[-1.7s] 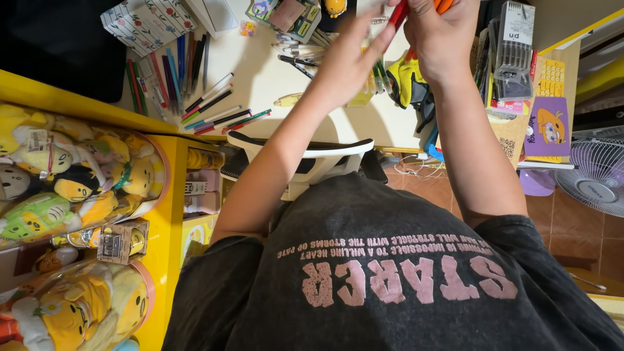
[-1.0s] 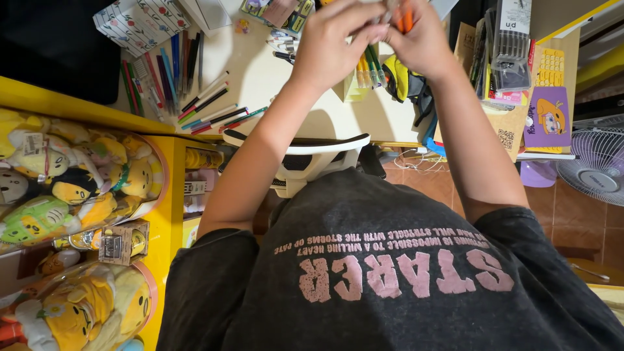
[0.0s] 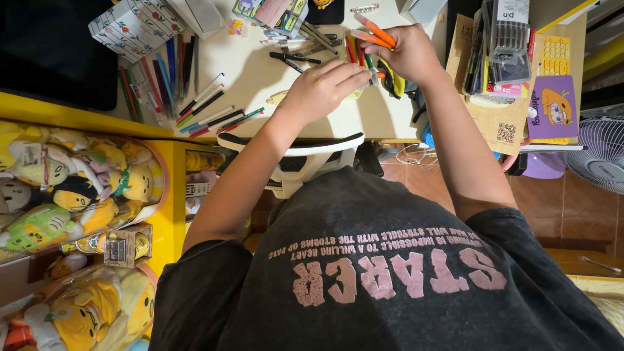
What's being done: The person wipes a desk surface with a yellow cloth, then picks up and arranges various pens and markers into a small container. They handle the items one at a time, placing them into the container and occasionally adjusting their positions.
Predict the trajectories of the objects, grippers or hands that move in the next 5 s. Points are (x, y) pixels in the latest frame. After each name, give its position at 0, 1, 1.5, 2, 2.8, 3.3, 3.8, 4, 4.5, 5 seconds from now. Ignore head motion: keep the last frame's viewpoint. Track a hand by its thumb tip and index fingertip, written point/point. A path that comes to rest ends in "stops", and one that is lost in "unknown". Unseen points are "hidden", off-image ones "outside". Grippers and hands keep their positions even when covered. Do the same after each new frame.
orange pens with clear caps: (378, 34) (383, 22) (380, 37) (379, 40) (398, 26) (386, 41) (376, 53) (369, 53) stops
left hand: (349, 84)/(366, 73) (360, 84)/(352, 61) (355, 76)/(355, 54) (355, 78)/(352, 53) (394, 20)/(386, 9) (384, 43)/(389, 21) (370, 90)/(386, 77) (369, 91)/(384, 75) (375, 90)/(384, 74) (372, 91)/(378, 76)
right hand: (366, 51)/(370, 45) (363, 50)/(363, 40) (359, 88)/(357, 51) (357, 89)/(360, 53) (374, 40)/(376, 43) (376, 42)/(372, 10) (390, 48)/(383, 44) (386, 55)/(381, 51) (385, 63)/(379, 55) (382, 66)/(380, 56)

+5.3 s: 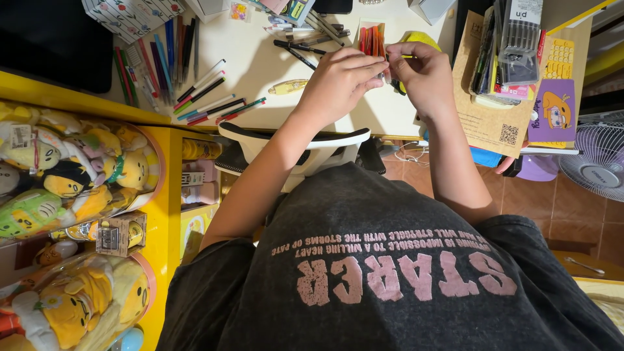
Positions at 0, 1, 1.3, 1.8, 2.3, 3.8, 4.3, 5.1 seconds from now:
left hand: (380, 83)/(385, 64) (369, 77)/(376, 57) (371, 78)/(376, 56) (372, 84)/(379, 52) (360, 81)/(358, 52) (359, 80)/(354, 51) (363, 83)/(357, 51) (365, 84)/(358, 53)
right hand: (393, 57)/(389, 50) (377, 90)/(383, 68) (376, 92)/(382, 72) (378, 90)/(385, 66) (381, 89)/(388, 69) (389, 83)/(388, 50) (395, 65)/(382, 51) (393, 60)/(387, 42)

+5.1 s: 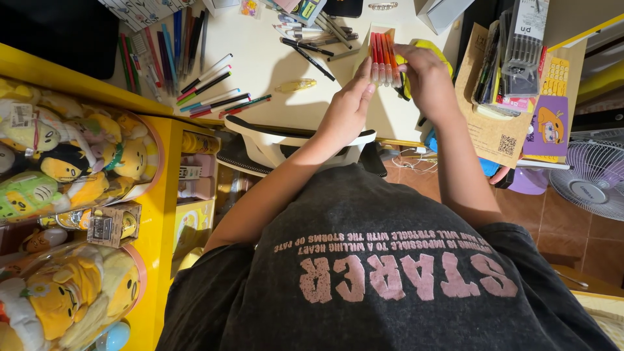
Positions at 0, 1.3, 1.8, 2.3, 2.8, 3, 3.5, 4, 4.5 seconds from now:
bunch of green and red markers: (131, 63) (131, 63) (131, 63) (131, 63) (131, 63) (131, 63) (129, 50) (133, 36) (147, 32)
left hand: (373, 86)/(368, 55) (378, 80)/(378, 61) (372, 72)/(374, 58) (178, 16)/(170, 19) (135, 67)/(135, 75) (131, 64)/(124, 70) (137, 58)/(124, 67) (138, 49)/(129, 50) (146, 44)/(141, 48)
right hand: (403, 65)/(397, 46) (391, 87)/(396, 68) (400, 87)/(409, 66) (353, 95)/(348, 85) (277, 87)/(271, 79) (278, 83)/(272, 74) (279, 80)/(272, 70) (282, 85)/(277, 76) (286, 81)/(281, 73)

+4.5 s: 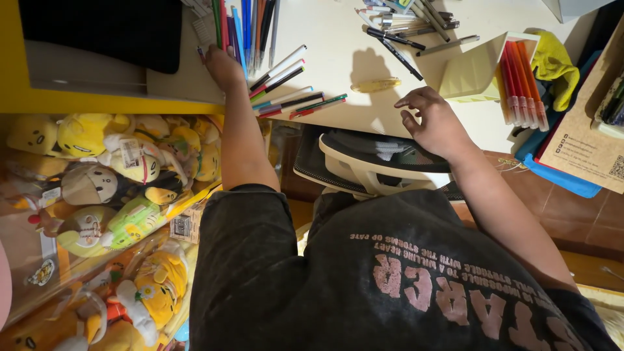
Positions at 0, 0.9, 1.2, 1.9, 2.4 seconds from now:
bunch of green and red markers: (220, 26) (310, 21) (380, 53) (363, 67) (358, 63)
left hand: (226, 48)/(220, 51) (317, 50)/(314, 48) (355, 68)/(359, 51) (351, 72)/(352, 49) (248, 41)/(229, 36)
right hand: (402, 116)/(397, 106) (404, 113)/(398, 101) (410, 122)/(404, 97) (372, 77)/(375, 62) (378, 73)/(380, 64)

